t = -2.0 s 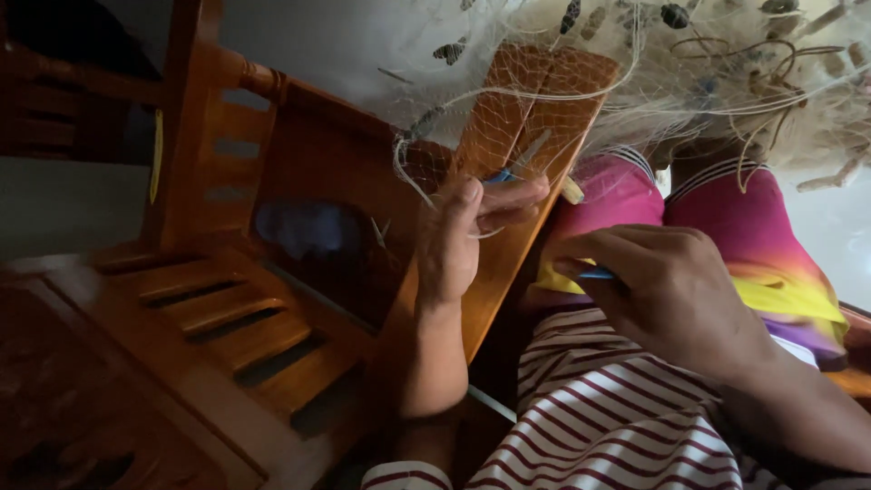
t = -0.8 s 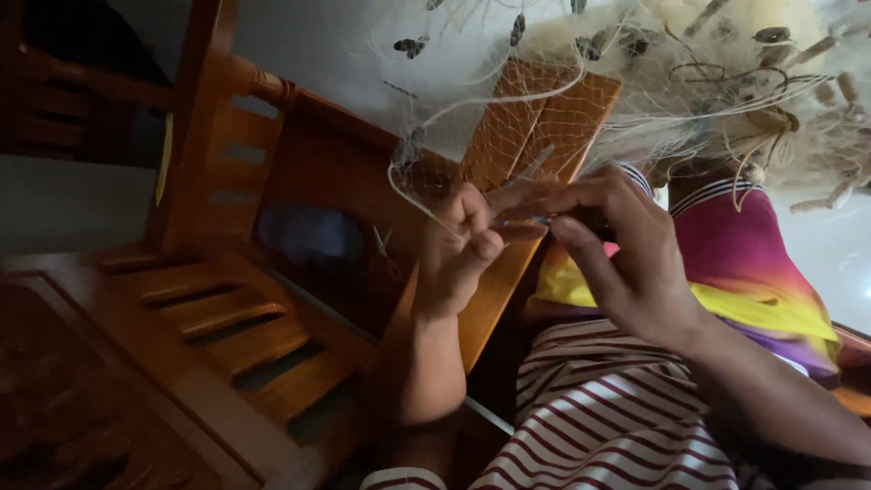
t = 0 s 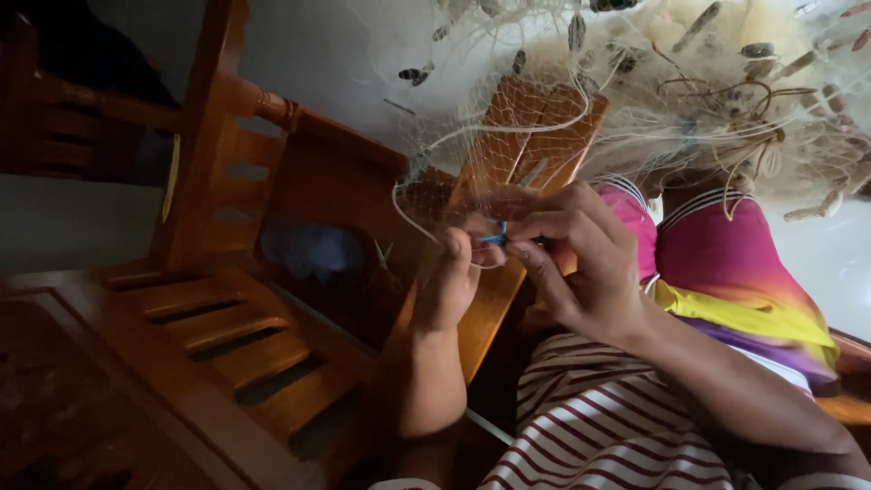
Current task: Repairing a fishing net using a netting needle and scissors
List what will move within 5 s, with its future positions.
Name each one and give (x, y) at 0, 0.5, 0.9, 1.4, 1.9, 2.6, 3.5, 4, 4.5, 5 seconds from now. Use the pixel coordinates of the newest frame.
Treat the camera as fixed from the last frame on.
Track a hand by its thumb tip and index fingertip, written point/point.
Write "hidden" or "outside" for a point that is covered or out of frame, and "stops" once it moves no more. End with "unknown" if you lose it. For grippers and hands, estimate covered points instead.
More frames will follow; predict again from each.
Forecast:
blue netting needle: (501, 237) (549, 229) (597, 222) (584, 274) (528, 281) (534, 289) (581, 264) (621, 240) (594, 361) (489, 278)
white fishing net: (493, 157) (484, 158) (472, 156) (463, 160) (460, 164) (455, 172) (443, 168) (438, 168) (453, 155) (454, 142)
left hand: (452, 242)/(481, 255) (489, 245)/(510, 247) (467, 239)/(473, 266) (478, 247)/(468, 261) (459, 231)/(468, 251) (453, 245)/(460, 270) (489, 263)/(456, 278) (489, 247)/(463, 275) (449, 236)/(449, 239) (439, 219)/(448, 232)
right hand: (512, 249)/(520, 232) (506, 247)/(502, 240) (594, 232)/(587, 211) (534, 242)/(529, 216) (502, 250)/(480, 214) (485, 246)/(477, 227) (531, 241)/(530, 217) (528, 259)/(524, 253) (543, 311)/(568, 272) (497, 309)/(481, 279)

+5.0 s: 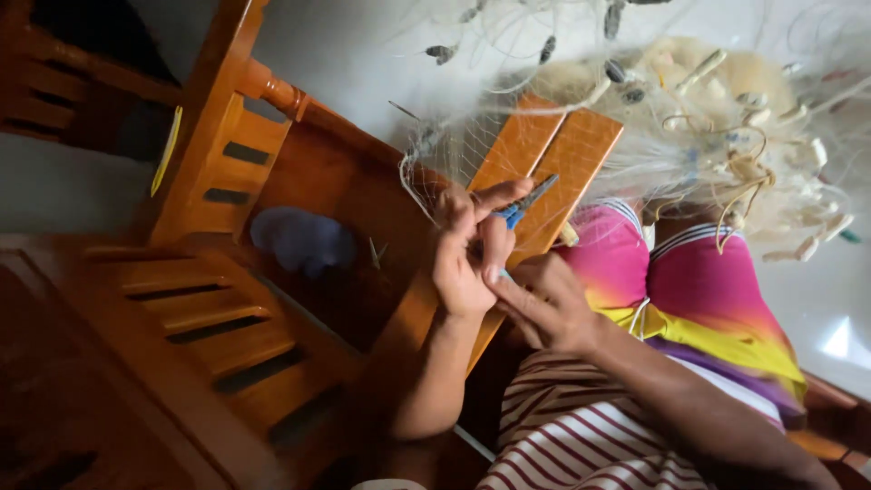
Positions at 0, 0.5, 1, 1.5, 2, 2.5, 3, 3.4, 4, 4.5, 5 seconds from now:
blue netting needle: (502, 275) (500, 284) (515, 278) (499, 261) (495, 258) (497, 259) (501, 260) (500, 259) hidden hidden (490, 275)
white fishing net: (483, 136) (469, 149) (488, 153) (500, 153) (492, 152) (496, 158) (501, 160) (500, 158) (490, 155) (491, 158) (472, 151)
blue-handled scissors: (520, 207) (520, 207) (559, 214) (547, 215) (455, 196) (469, 199) (492, 202) (512, 200) (506, 192) (512, 193) (543, 209)
left hand: (461, 211)/(468, 225) (512, 211)/(473, 238) (526, 223)/(491, 251) (533, 231)/(503, 247) (521, 227)/(503, 250) (523, 229)/(505, 250) (526, 234)/(508, 251) (526, 230)/(508, 251) (522, 227)/(503, 251) (521, 230)/(501, 251) (488, 203)/(476, 235)
right hand: (505, 308)/(491, 277) (537, 203)/(575, 168) (579, 199)/(608, 183) (603, 249)/(586, 216) (545, 206)/(535, 187) (542, 209)/(533, 188) (545, 208)/(540, 192) (562, 201)/(561, 195) (545, 186)/(541, 176) (540, 187)/(542, 184) (600, 182)/(615, 176)

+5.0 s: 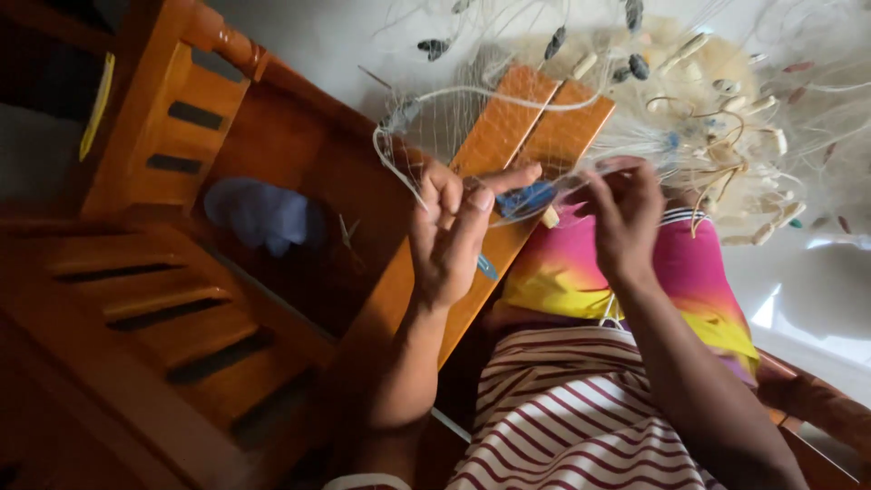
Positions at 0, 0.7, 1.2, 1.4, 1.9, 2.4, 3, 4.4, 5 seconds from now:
blue netting needle: (486, 267) (508, 294) (715, 216) (601, 155) (554, 182) (538, 219) (498, 358) (571, 246) (580, 207)
white fishing net: (476, 125) (498, 121) (485, 129) (488, 126) (489, 129) (511, 133) (496, 124) (496, 124) (487, 125)
blue-handled scissors: (533, 196) (519, 181) stops
left hand: (489, 187)/(472, 221) (504, 201)/(467, 212) (525, 218)/(487, 222) (524, 216)/(494, 229) (533, 221)/(497, 232) (534, 246)/(502, 236) (529, 222)/(486, 227) (516, 197)/(510, 235) (501, 193)/(494, 223)
right hand: (587, 171)/(602, 166) (521, 321)/(504, 305) (711, 227)/(704, 197) (613, 148)/(620, 152) (573, 155)/(568, 159) (558, 272)/(521, 248) (513, 353)/(501, 330) (550, 284)/(593, 285) (560, 201)/(555, 172)

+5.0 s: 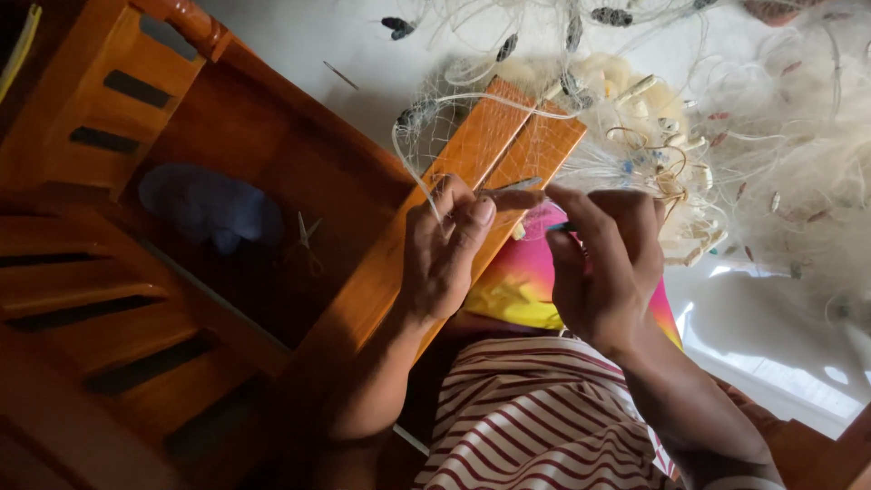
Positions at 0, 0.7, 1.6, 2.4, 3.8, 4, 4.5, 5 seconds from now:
blue netting needle: (566, 227) (611, 291) (496, 381) (501, 202) hidden (635, 219) (638, 221) (642, 222)
white fishing net: (479, 133) (472, 137) (490, 137) (483, 132) (501, 138) stops
left hand: (488, 205)/(475, 235) (497, 217)/(473, 228) (488, 207)/(483, 231) (476, 211)/(474, 229) (514, 252)/(482, 241) (515, 248)/(487, 238) (519, 242)/(486, 240) (520, 229)/(482, 237)
right hand: (546, 219)/(545, 189) (547, 240)/(535, 235) (520, 369)/(525, 337) (513, 194)/(524, 181) (604, 317)/(616, 263) (581, 213)/(576, 187) (569, 223)/(553, 202) (620, 236)/(603, 197)

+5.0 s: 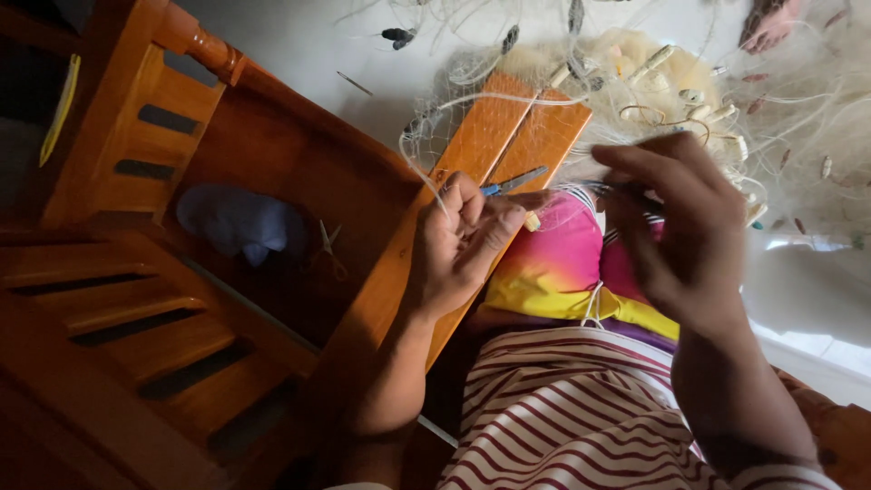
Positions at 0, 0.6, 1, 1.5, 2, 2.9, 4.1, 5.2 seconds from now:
blue netting needle: (640, 200) (613, 260) (576, 201) (528, 214) (528, 224) (703, 239) hidden hidden
white fishing net: (483, 129) (482, 131) (499, 134) (504, 136) (506, 138) (490, 138) (491, 142) (508, 146)
left hand: (514, 217)/(478, 229) (524, 213)/(472, 230) (519, 215)/(493, 231) (498, 217)/(491, 231) (509, 253)/(511, 230) (524, 230)/(468, 232) (496, 212)/(481, 239) (537, 238)/(487, 256)
right hand: (620, 217)/(597, 178) (610, 305)/(596, 311) (566, 199)/(573, 191) (554, 223)/(558, 204) (531, 232)/(533, 198) (776, 227)/(766, 210) (552, 211)/(558, 200) (598, 266)/(609, 222)

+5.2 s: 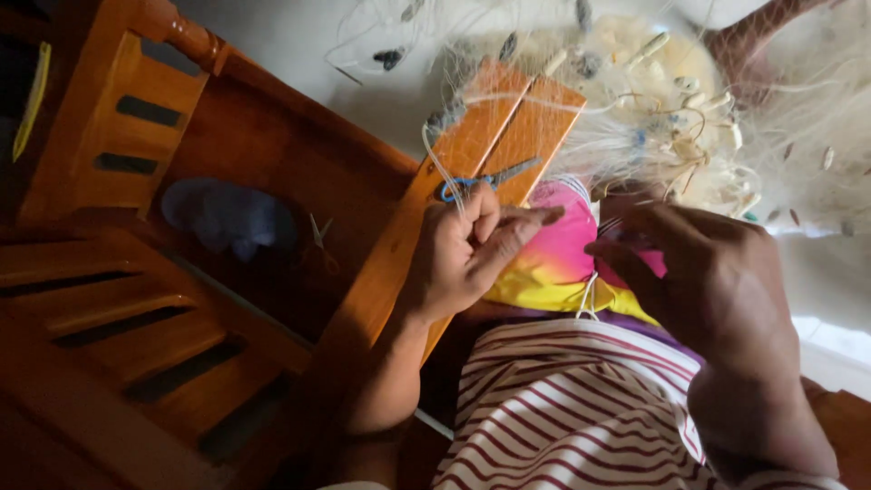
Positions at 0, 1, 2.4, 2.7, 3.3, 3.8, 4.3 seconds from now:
blue netting needle: hidden (599, 339) (534, 210) (549, 197) (533, 373) (591, 313) (726, 329)
white fishing net: (501, 136) (522, 142) (506, 132) (492, 127) (492, 123) (481, 129) (493, 128)
left hand: (532, 231)/(480, 250) (530, 233)/(477, 247) (492, 202)/(490, 233) (491, 200)/(485, 220) (483, 196)/(466, 221) (478, 193)/(457, 224) (516, 227)/(467, 236)
right hand: (594, 258)/(605, 214) (600, 351)/(560, 318) (544, 211)/(551, 203) (526, 203)/(535, 183) (491, 377)/(518, 363) (583, 305)/(565, 278) (671, 335)/(652, 320)

